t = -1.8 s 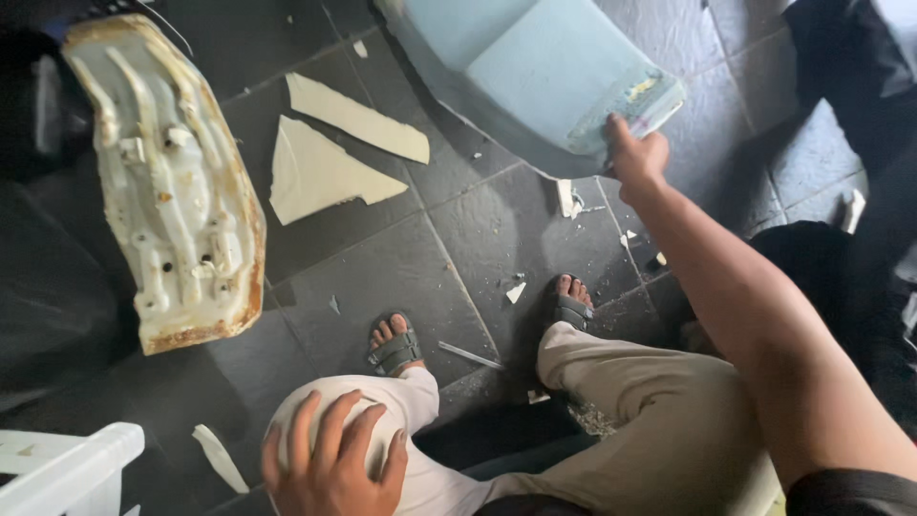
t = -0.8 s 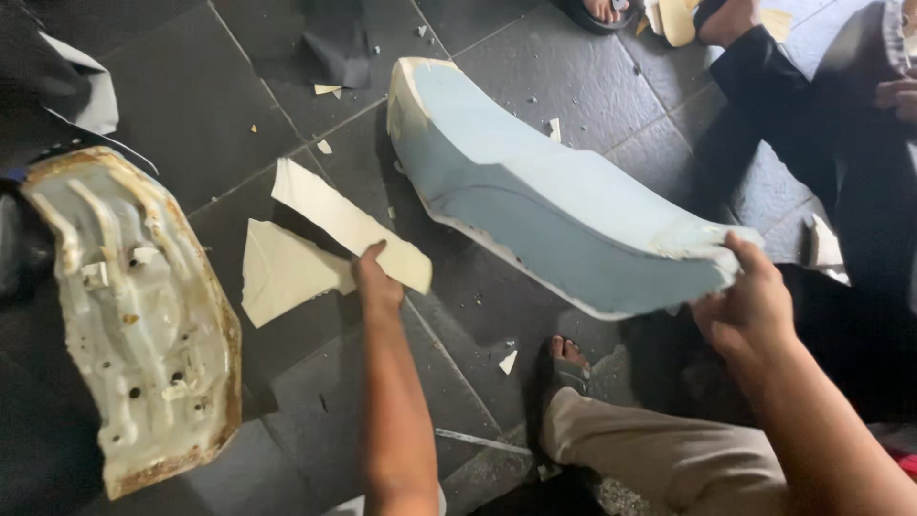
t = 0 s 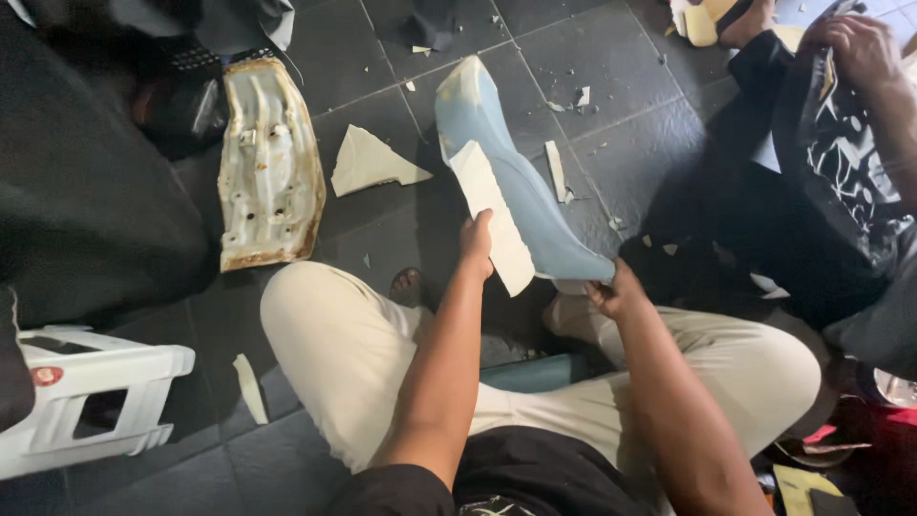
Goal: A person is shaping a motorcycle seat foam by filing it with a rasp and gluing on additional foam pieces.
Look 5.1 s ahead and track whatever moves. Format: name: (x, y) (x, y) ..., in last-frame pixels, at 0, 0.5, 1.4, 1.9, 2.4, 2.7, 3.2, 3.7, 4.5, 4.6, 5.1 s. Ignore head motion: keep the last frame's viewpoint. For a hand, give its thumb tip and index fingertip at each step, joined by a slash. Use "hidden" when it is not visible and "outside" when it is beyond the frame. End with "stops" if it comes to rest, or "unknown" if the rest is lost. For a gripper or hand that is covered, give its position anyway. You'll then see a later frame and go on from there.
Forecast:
light blue motorcycle seat foam: (519, 193) (506, 205) (537, 191) (537, 191) (537, 191) (540, 202) (517, 196) stops
long cream foam strip: (493, 218) (482, 239) (595, 170) (561, 206) (611, 170) (661, 181) (516, 211) (489, 211) (485, 213) (485, 213) (489, 200)
left hand: (498, 204)/(494, 213) (499, 232)/(482, 232) (567, 243)/(550, 203) (501, 205)/(498, 200) (527, 210)/(511, 186) (574, 249)/(559, 234) (485, 246)/(483, 230) (487, 247)/(495, 232) stops
right hand: (607, 256)/(599, 273) (508, 258)/(515, 225) (576, 187)/(558, 194) (533, 232)/(519, 205) (574, 201)/(577, 186) (637, 193)/(634, 184) (493, 216)/(503, 210) (499, 217)/(511, 217) (500, 222)/(512, 221) (501, 221)/(513, 220) (503, 206)/(515, 208)

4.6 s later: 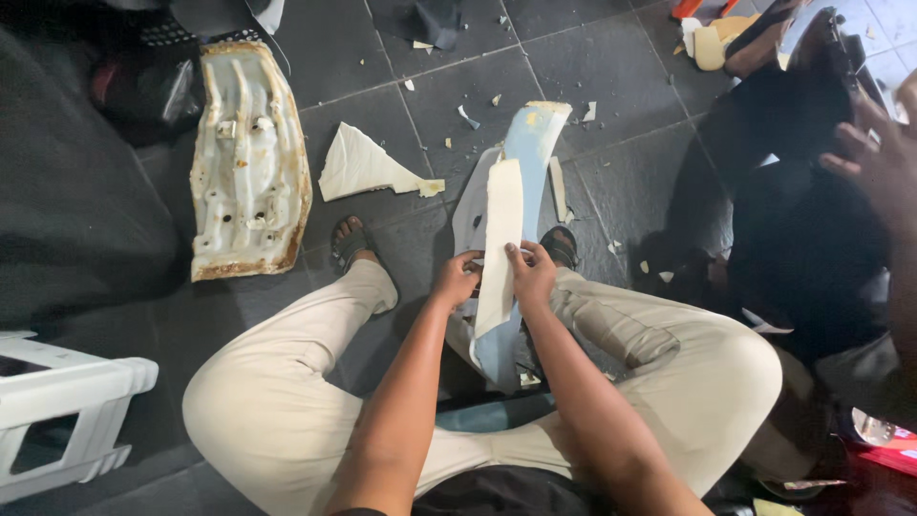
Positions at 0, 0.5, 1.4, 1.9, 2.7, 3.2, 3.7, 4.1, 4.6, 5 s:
light blue motorcycle seat foam: (527, 229) (530, 223) (523, 223) (497, 211) (489, 215) (491, 210) (487, 203) (479, 200) stops
long cream foam strip: (500, 244) (504, 231) (497, 216) (459, 215) (416, 295) (451, 256) (448, 252) (443, 267) stops
left hand: (489, 269)/(493, 253) (492, 269)/(498, 256) (486, 254)/(479, 263) (452, 161)/(438, 167) (396, 246)/(394, 246) (445, 204)/(439, 206) (441, 201)/(432, 204) (429, 225)/(422, 228) (455, 224)/(433, 209) (455, 227)/(450, 211)
right hand: (509, 244)/(521, 243) (513, 229)/(524, 231) (501, 216)/(515, 215) (460, 217)/(471, 212) (500, 223)/(522, 206) (492, 223)/(515, 202) (482, 219)/(508, 197) (474, 221)/(500, 198) (472, 224)/(497, 200) (466, 226)/(492, 200)

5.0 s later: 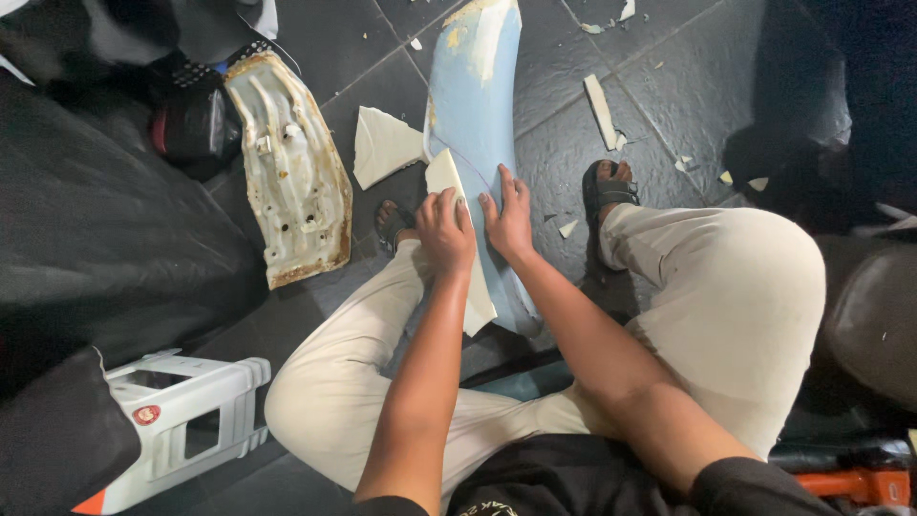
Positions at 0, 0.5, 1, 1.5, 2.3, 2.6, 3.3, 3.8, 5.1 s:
left hand: (463, 195)/(454, 180) (485, 228)/(464, 189) (494, 223)/(469, 183) (495, 231)/(468, 186) (492, 233)/(460, 189) (494, 232)/(463, 187) (495, 221)/(469, 172) (476, 226)/(451, 186) (491, 230)/(458, 186)
right hand: (476, 190)/(500, 155) (478, 187)/(500, 150) (480, 182)/(503, 144) (479, 184)/(500, 146) (475, 188)/(496, 149) (478, 185)/(500, 148) (481, 173)/(504, 138) (463, 178)/(485, 140) (469, 176)/(490, 141)

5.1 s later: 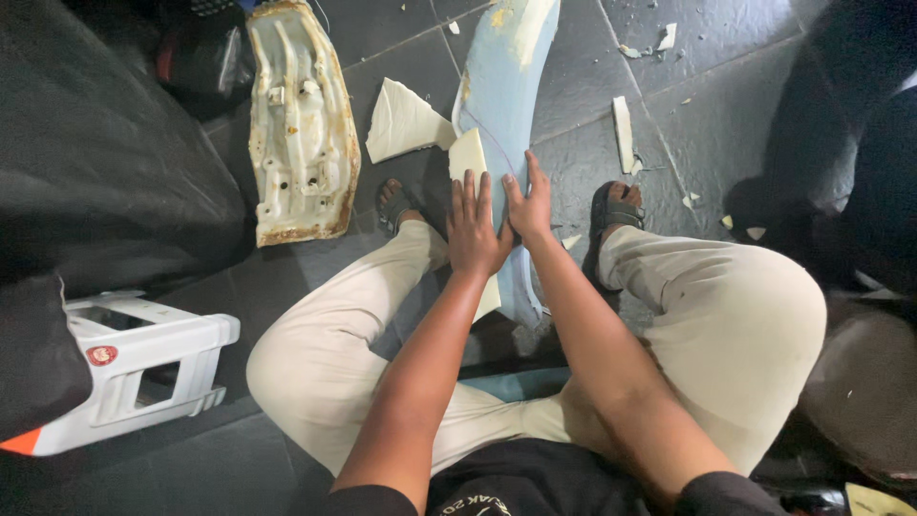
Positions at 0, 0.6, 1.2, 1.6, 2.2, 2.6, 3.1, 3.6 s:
light blue motorcycle seat foam: (503, 148) (503, 149) (520, 140) (517, 142) (517, 151) (554, 168) (538, 177) (526, 164)
long cream foam strip: (476, 222) (468, 227) (463, 224) (467, 225) (482, 218) (537, 228) (522, 248) (484, 184)
left hand: (512, 225)/(489, 175) (490, 219)/(484, 174) (499, 226)/(488, 174) (494, 227)/(483, 181) (483, 206)/(469, 206) (530, 200)/(524, 202) (503, 223)/(505, 222) (440, 210)/(439, 207)
right hand: (501, 167)/(528, 136) (493, 168)/(524, 134) (485, 166)/(532, 138) (477, 176)/(537, 143) (489, 168)/(545, 154) (538, 166)/(593, 153) (507, 202)/(565, 164) (508, 206)/(554, 175)

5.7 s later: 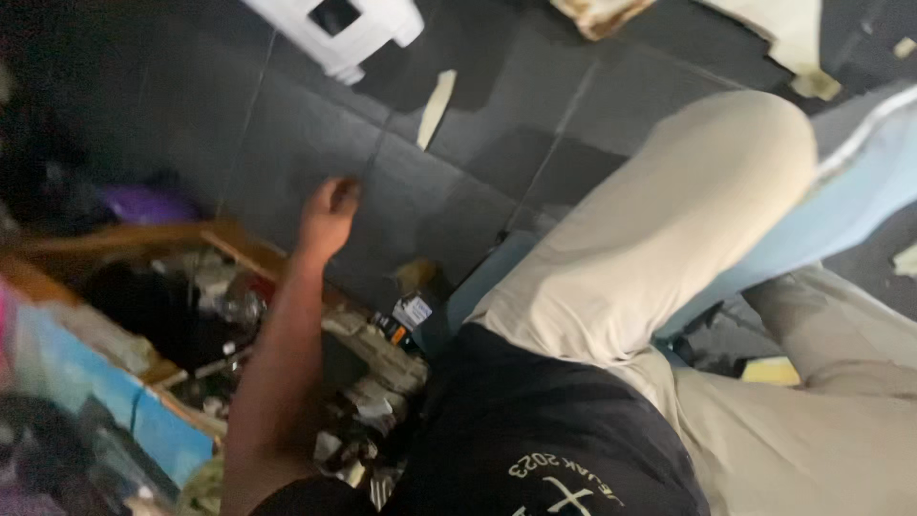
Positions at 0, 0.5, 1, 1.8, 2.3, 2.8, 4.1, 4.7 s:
plastic bottle of amber glue with blue cap: (418, 284) (438, 227) (459, 165) outside hidden outside outside outside
small dark glue spreader: hidden hidden hidden outside (840, 208) (882, 177) outside outside
left hand: (361, 206)/(353, 200) (429, 281)/(430, 273) (432, 165)/(444, 161) outside outside outside outside outside

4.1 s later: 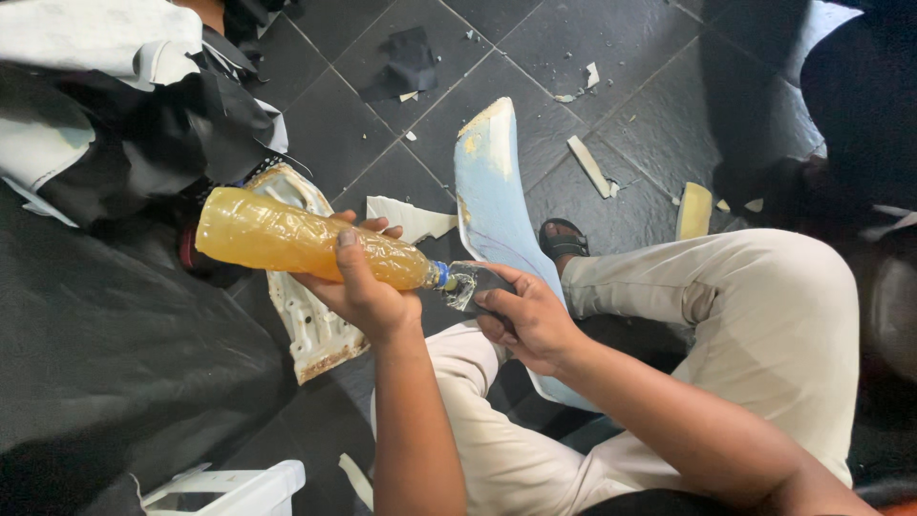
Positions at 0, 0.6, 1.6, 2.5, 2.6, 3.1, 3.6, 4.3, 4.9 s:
plastic bottle of amber glue with blue cap: (318, 247) (317, 257) (294, 263) (303, 262) (301, 262) (305, 263) (309, 261) (284, 253) (310, 241)
small dark glue spreader: (477, 288) (489, 206) (468, 236) (475, 265) (487, 286) (493, 277) (499, 295) (462, 269) (468, 272)
left hand: (347, 236)/(288, 236) (308, 243)/(309, 254) (266, 255)/(288, 257) (270, 253)/(298, 250) (268, 255)/(297, 251) (271, 254)/(298, 251) (276, 253)/(305, 249) (299, 233)/(274, 250) (354, 228)/(267, 249)
right hand: (478, 306)/(460, 272) (499, 221)/(486, 205) (477, 241)/(470, 237) (495, 271)/(484, 273) (504, 288)/(496, 292) (506, 277)/(495, 285) (514, 304)/(502, 299) (469, 280)/(459, 266) (469, 286)/(457, 270)

